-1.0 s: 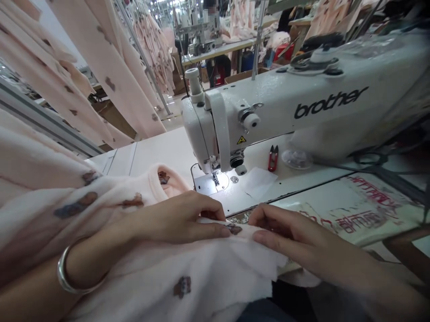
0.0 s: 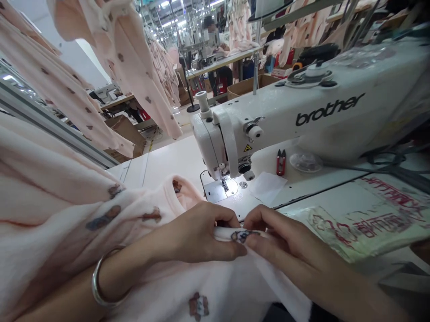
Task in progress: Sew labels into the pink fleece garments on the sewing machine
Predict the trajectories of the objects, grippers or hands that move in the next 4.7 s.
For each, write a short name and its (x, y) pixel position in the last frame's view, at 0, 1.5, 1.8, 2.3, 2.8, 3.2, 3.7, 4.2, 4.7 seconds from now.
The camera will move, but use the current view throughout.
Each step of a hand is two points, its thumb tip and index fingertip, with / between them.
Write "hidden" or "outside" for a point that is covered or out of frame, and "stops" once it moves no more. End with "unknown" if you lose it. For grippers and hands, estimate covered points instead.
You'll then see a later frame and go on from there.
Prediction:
pink fleece garment with bear print: (161, 264) (154, 268) (159, 263) (163, 247) (141, 269) (138, 271) (148, 265) (146, 246) (148, 241)
left hand: (243, 248)/(237, 246) (225, 238)/(227, 235) (223, 228)/(221, 237) (221, 221)/(220, 230) (203, 251)/(219, 229) (205, 254)/(218, 225) (203, 245)/(216, 229) (230, 236)/(227, 242) (223, 222)/(212, 230)
right hand: (245, 231)/(249, 239) (252, 248)/(249, 237) (264, 253)/(249, 234) (266, 235)/(266, 250) (245, 243)/(241, 234) (220, 238)/(227, 259) (250, 255)/(246, 262) (249, 252)/(252, 248) (260, 252)/(257, 256)

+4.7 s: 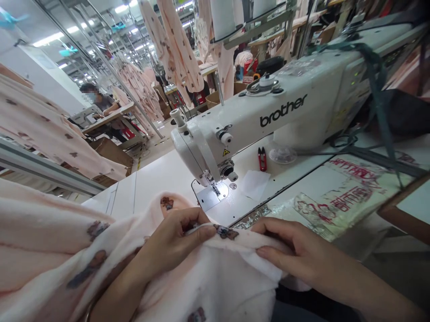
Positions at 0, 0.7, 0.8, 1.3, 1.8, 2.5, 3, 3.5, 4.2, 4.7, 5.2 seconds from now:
pink fleece garment with bear print: (144, 264) (141, 284) (140, 288) (142, 288) (146, 267) (140, 290) (142, 289) (142, 293) (141, 289) (134, 302) outside
left hand: (217, 227)/(208, 238) (201, 223)/(214, 236) (205, 241)/(211, 243) (203, 254)/(208, 246) (206, 226)/(207, 239) (212, 236)/(203, 247) (200, 251)/(205, 242) (201, 256)/(197, 260) (201, 232)/(203, 245) (192, 259)/(212, 232) (210, 265)/(220, 220)
right hand: (255, 248)/(253, 253) (275, 250)/(259, 239) (274, 248)/(260, 240) (274, 241)/(278, 244) (265, 235)/(252, 229) (237, 244)/(246, 261) (252, 263)/(247, 263) unknown

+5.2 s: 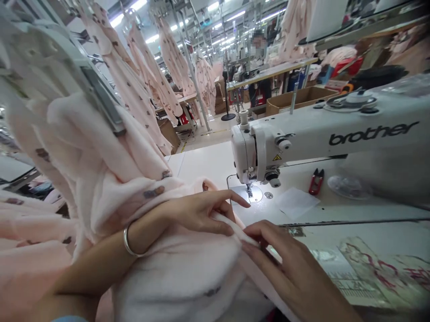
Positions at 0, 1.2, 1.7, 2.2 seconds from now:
pink fleece garment with bear print: (165, 240) (165, 246) (162, 244) (158, 248)
left hand: (233, 233)/(250, 209) (218, 229)/(219, 222) (210, 226)/(221, 215) (216, 232)/(219, 212)
right hand: (252, 242)/(246, 241) (262, 249)/(254, 243) (274, 263)/(254, 251) unknown

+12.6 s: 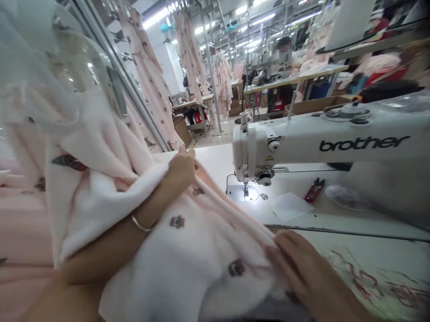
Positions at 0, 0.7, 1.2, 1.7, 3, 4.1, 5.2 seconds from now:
pink fleece garment with bear print: (168, 228) (170, 207) (166, 198) (184, 206) (201, 219) (202, 219) (206, 207)
left hand: (190, 159)/(192, 157) (186, 158)/(186, 155) (181, 148)/(179, 143) (244, 256)/(241, 257) (260, 226)/(250, 228) (261, 224)/(256, 226) (239, 192)/(232, 195)

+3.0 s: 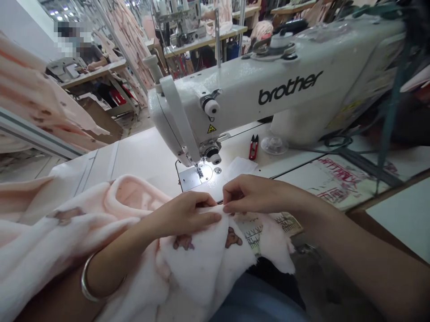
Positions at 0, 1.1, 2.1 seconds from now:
pink fleece garment with bear print: (151, 250) (153, 248) (158, 219)
left hand: (223, 214)/(215, 218) (224, 211)/(220, 212) (193, 178)/(187, 186)
right hand: (227, 211)/(230, 211) (232, 209)/(236, 215) (205, 170)/(203, 169)

